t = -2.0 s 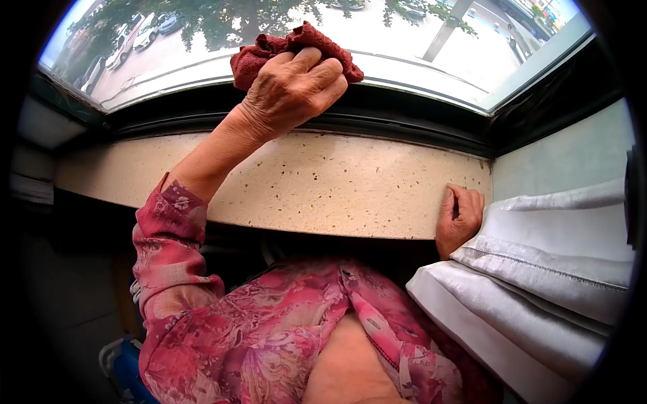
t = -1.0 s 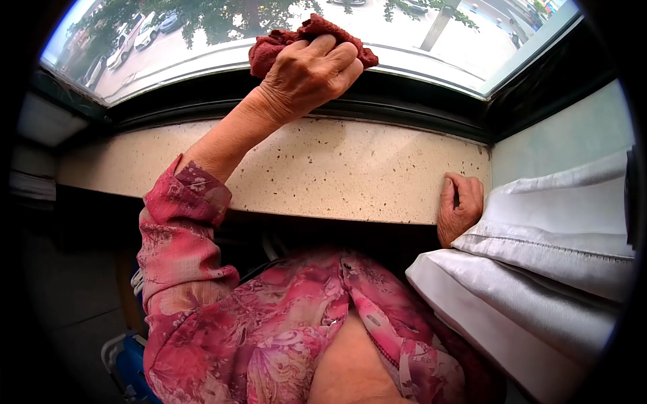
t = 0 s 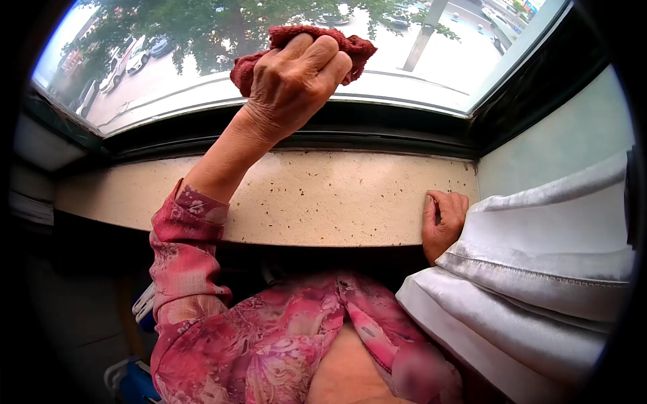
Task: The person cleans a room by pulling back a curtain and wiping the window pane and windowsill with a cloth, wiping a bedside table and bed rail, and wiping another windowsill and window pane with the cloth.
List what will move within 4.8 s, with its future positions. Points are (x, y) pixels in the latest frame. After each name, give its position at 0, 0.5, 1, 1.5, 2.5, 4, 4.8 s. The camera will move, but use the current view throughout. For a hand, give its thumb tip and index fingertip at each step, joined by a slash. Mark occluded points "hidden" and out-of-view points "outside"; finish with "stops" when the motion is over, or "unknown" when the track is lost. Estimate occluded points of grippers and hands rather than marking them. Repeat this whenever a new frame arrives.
red cleaning cloth: (301, 48) (297, 68) (363, 62) (119, 118) (146, 111) (122, 97) (61, 91)
left hand: (333, 61)/(335, 61) (329, 74)/(328, 76) (412, 84)/(403, 88) (119, 115)/(114, 111) (137, 108)/(130, 109) (116, 89)/(103, 89) (63, 86)/(64, 94)

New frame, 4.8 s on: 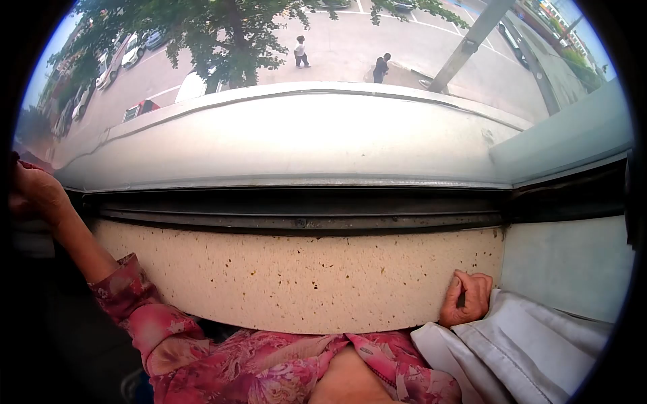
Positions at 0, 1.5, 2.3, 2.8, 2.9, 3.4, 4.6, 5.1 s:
red cleaning cloth: hidden (43, 174) (57, 177) (209, 172) (245, 166) (260, 162) (206, 150) (30, 156)

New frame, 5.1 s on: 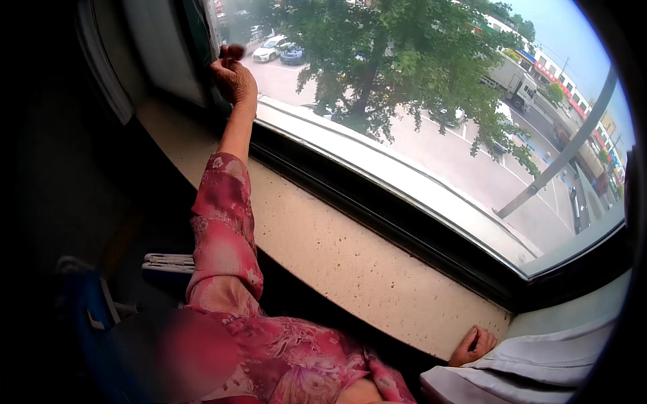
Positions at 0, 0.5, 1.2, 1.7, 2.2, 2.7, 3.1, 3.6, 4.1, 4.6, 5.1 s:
red cleaning cloth: (233, 53) (274, 26) (355, 28) (462, 56) (348, 135) (301, 80) (422, 116) (324, 81) (306, 160) (379, 280) (400, 294)
left hand: (239, 57)/(236, 58) (249, 30)/(244, 28) outside (491, 74)/(506, 67) (346, 134)/(352, 131) (302, 78)/(300, 66) (472, 143)/(469, 147) (298, 79)/(292, 70) (297, 170)/(297, 161) (371, 305)/(385, 302) (417, 328)/(431, 324)
right hand: (474, 332)/(476, 328) (474, 330)/(475, 330) (473, 333)/(477, 330) (475, 333)/(477, 330) (475, 332)/(477, 330) (474, 332)/(477, 329) (475, 332)/(476, 329) (476, 332)/(476, 329) (475, 333)/(477, 330) (477, 333)/(480, 330) (466, 344)/(473, 340)

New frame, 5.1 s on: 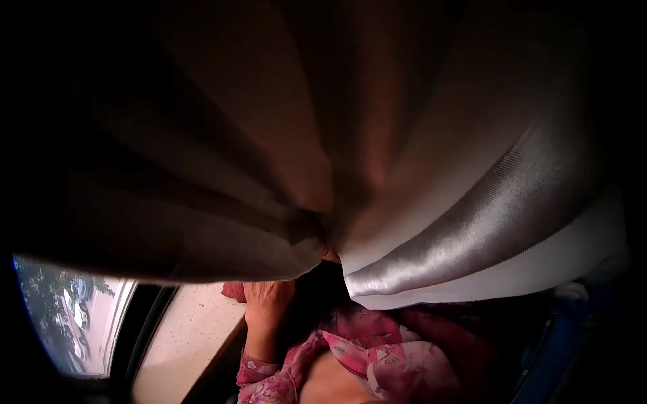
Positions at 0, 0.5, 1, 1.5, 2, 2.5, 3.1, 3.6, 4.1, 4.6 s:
red cleaning cloth: (234, 292) (298, 289) (439, 284) (424, 274) (443, 306) (485, 333) (521, 302) (495, 333) (493, 327) (539, 343)
left hand: (279, 269)/(274, 256) (320, 292)/(313, 273) (434, 300)/(444, 274) (423, 251)/(433, 248) (450, 303)/(451, 295) (434, 300)/(434, 303) (579, 287)/(579, 284) (604, 265)/(607, 271) (601, 262)/(606, 262) unknown
right hand: (296, 221)/(291, 212) (401, 278)/(401, 272) (418, 299)/(414, 294) (441, 325)/(447, 314) (429, 311)/(441, 299) (475, 336)/(488, 331) (514, 304)/(523, 296) (487, 335)/(498, 329) (486, 331)/(495, 323) (533, 347)/(541, 342)

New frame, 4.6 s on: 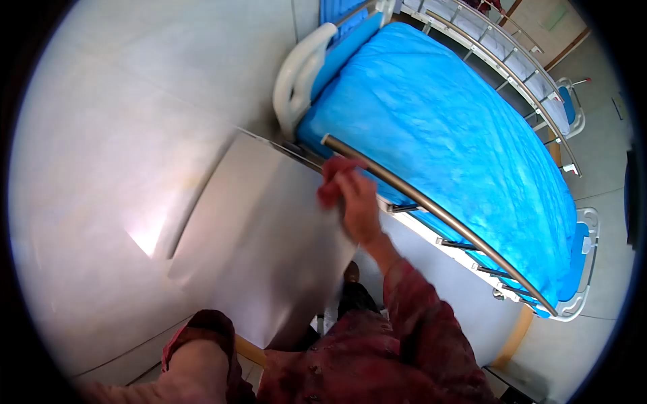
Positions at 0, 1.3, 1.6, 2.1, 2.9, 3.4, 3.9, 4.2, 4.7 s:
red cleaning cloth: (338, 179) (340, 147) (386, 174) (502, 259) (522, 272) (483, 262) (518, 272) (532, 288) (546, 302)
right hand: (342, 194)/(336, 176) (354, 159)/(350, 136) (392, 190)/(395, 169) (499, 270)/(509, 258) (518, 278)/(525, 272) (466, 243)/(465, 247) (520, 270)/(521, 272) (534, 289)/(534, 289) (548, 302)/(548, 302)

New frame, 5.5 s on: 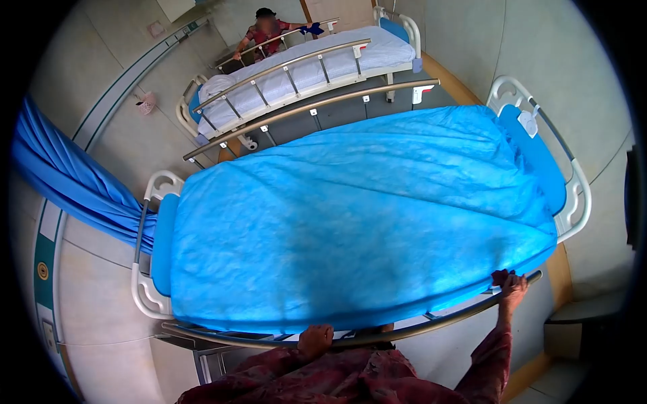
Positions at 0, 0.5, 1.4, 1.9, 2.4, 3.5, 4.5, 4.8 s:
red cleaning cloth: (502, 278) (391, 321) (483, 379) outside hidden hidden hidden hidden
left hand: (331, 328)/(328, 329) (337, 328)/(332, 332) (405, 289)/(407, 280) (470, 340)/(474, 340) (527, 341)/(526, 342) unknown
right hand: (511, 273)/(509, 278) (385, 328)/(389, 325) (487, 370)/(485, 368) outside unknown

